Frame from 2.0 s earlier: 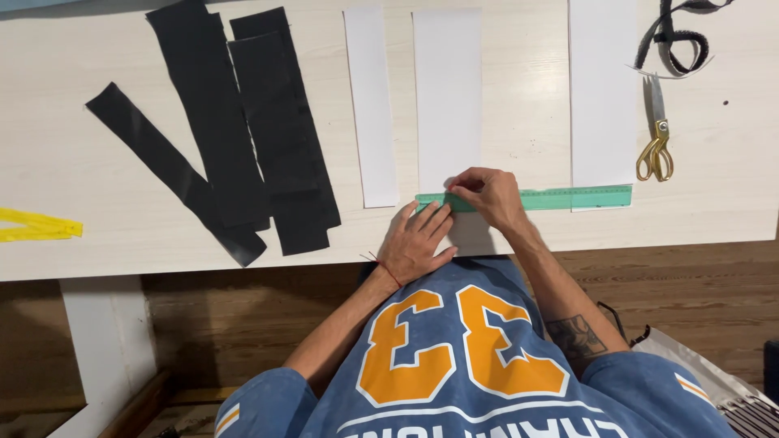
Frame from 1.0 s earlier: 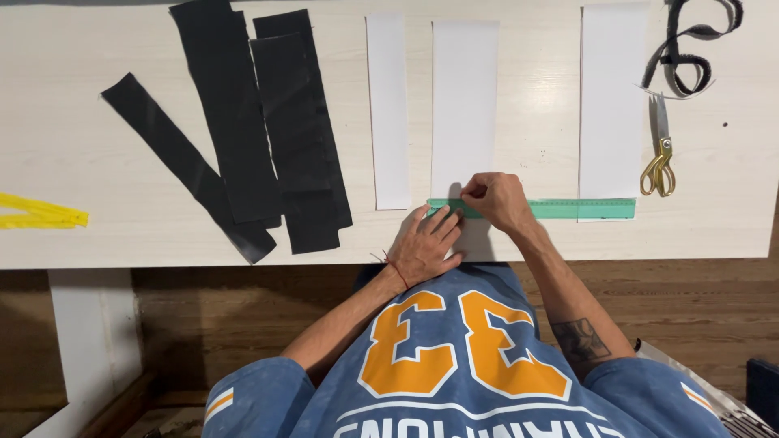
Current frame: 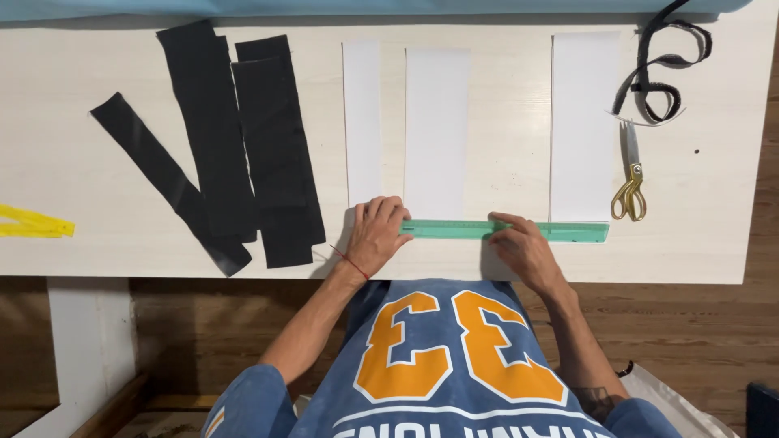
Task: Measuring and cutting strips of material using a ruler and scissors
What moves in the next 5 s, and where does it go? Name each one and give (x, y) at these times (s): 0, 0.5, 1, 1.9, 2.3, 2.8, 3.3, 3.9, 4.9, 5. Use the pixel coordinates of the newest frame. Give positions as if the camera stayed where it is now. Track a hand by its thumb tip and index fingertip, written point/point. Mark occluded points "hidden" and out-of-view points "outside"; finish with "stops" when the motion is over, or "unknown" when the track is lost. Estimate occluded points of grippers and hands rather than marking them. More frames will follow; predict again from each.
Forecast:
green plastic ruler: (505, 230) (509, 174) (507, 167) stops
left hand: (411, 239)/(407, 219) (441, 194)/(438, 170) (457, 203)/(451, 170) (459, 205)/(452, 172) (458, 206)/(452, 173) (460, 208)/(444, 186) (458, 208)/(444, 187) (459, 212)/(449, 184) (460, 208)/(454, 176) (460, 207)/(458, 173)
right hand: (495, 248)/(490, 242) (493, 181)/(497, 174) (495, 188)/(496, 183) (483, 198)/(483, 194) (485, 194)/(486, 190) (437, 158)/(441, 153) (437, 159)/(439, 154) (438, 159)/(440, 157) (485, 198)/(481, 191) (479, 201)/(476, 198)

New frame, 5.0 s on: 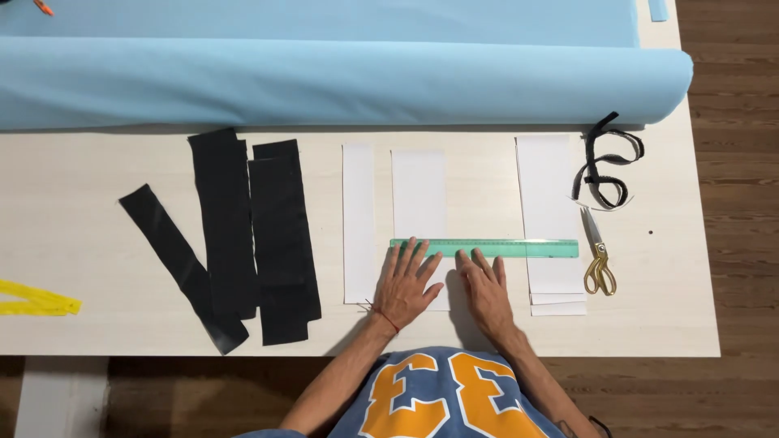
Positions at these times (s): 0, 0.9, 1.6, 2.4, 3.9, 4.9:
green plastic ruler: (484, 248) (479, 225) (475, 220) (475, 220) (474, 220) (470, 198)
wide white strip: (420, 229) (411, 251) (411, 247) (412, 247) (412, 247) (412, 269)
left hand: (445, 284)/(442, 253) (441, 269)/(438, 233) (443, 272)/(432, 228) (444, 273)/(429, 232) (446, 275)/(430, 230) (450, 299)/(443, 256)
right hand: (463, 277)/(460, 275) (461, 245)/(458, 243) (456, 242)/(454, 241) (427, 217)/(429, 211) (420, 202)/(423, 197) (444, 218)/(441, 215)

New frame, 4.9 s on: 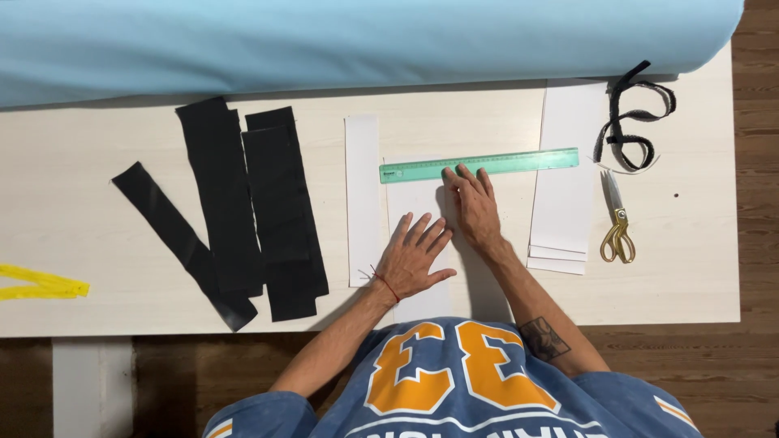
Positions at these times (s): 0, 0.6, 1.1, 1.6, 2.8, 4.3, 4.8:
green plastic ruler: (480, 165) (481, 168) (481, 168) (481, 166) (474, 167) (456, 204) (422, 220)
wide white strip: (419, 242) (419, 245) (419, 245) (419, 245) (419, 245) (433, 229) (439, 219)
left hand: (459, 272)/(452, 228) (453, 222)/(435, 176) (454, 224)/(435, 175) (453, 225)/(434, 175) (454, 226)/(432, 176) (442, 278)/(429, 227) (431, 257)/(431, 194)
right hand: (452, 188)/(448, 185) (452, 192)/(450, 187) (451, 191)/(448, 181) (455, 187)/(451, 177) (418, 148)/(419, 145) (452, 212)/(454, 205) (453, 221)/(455, 220)

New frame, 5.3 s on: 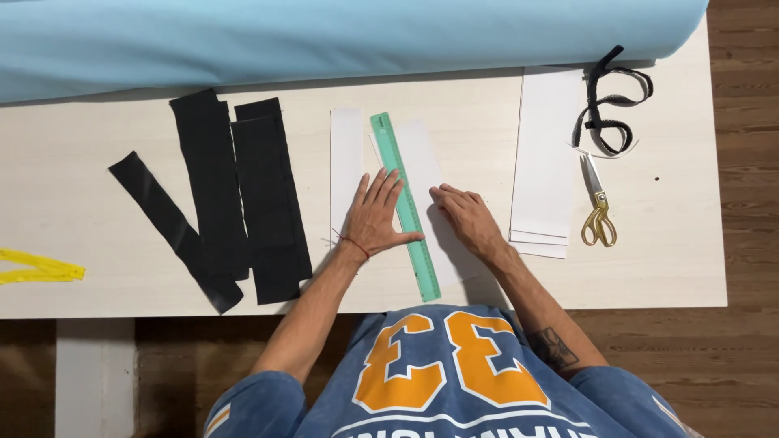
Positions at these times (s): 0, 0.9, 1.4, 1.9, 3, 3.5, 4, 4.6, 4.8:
right hand: (437, 210)/(439, 210) (439, 216)/(440, 217) (442, 210)/(446, 210) (444, 211)/(446, 210) (444, 200)/(443, 197) (447, 197)/(446, 192) (448, 195)/(446, 192) (421, 172)/(425, 167) (418, 165)/(420, 161)

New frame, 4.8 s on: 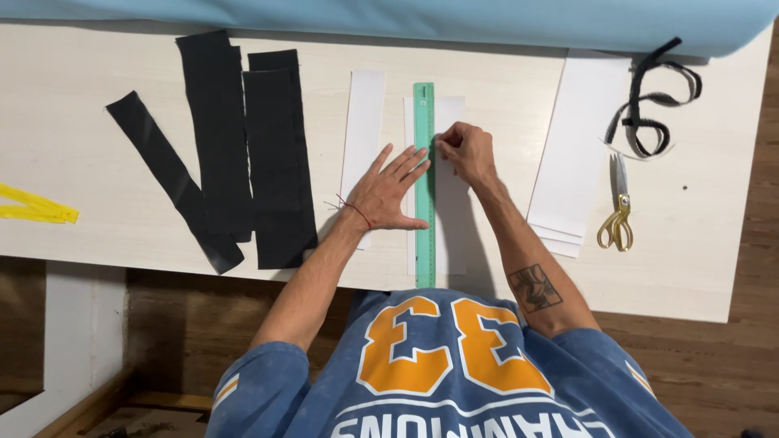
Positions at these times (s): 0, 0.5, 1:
right hand: (438, 143)/(440, 139) (438, 111)/(441, 110) (443, 124)/(446, 120)

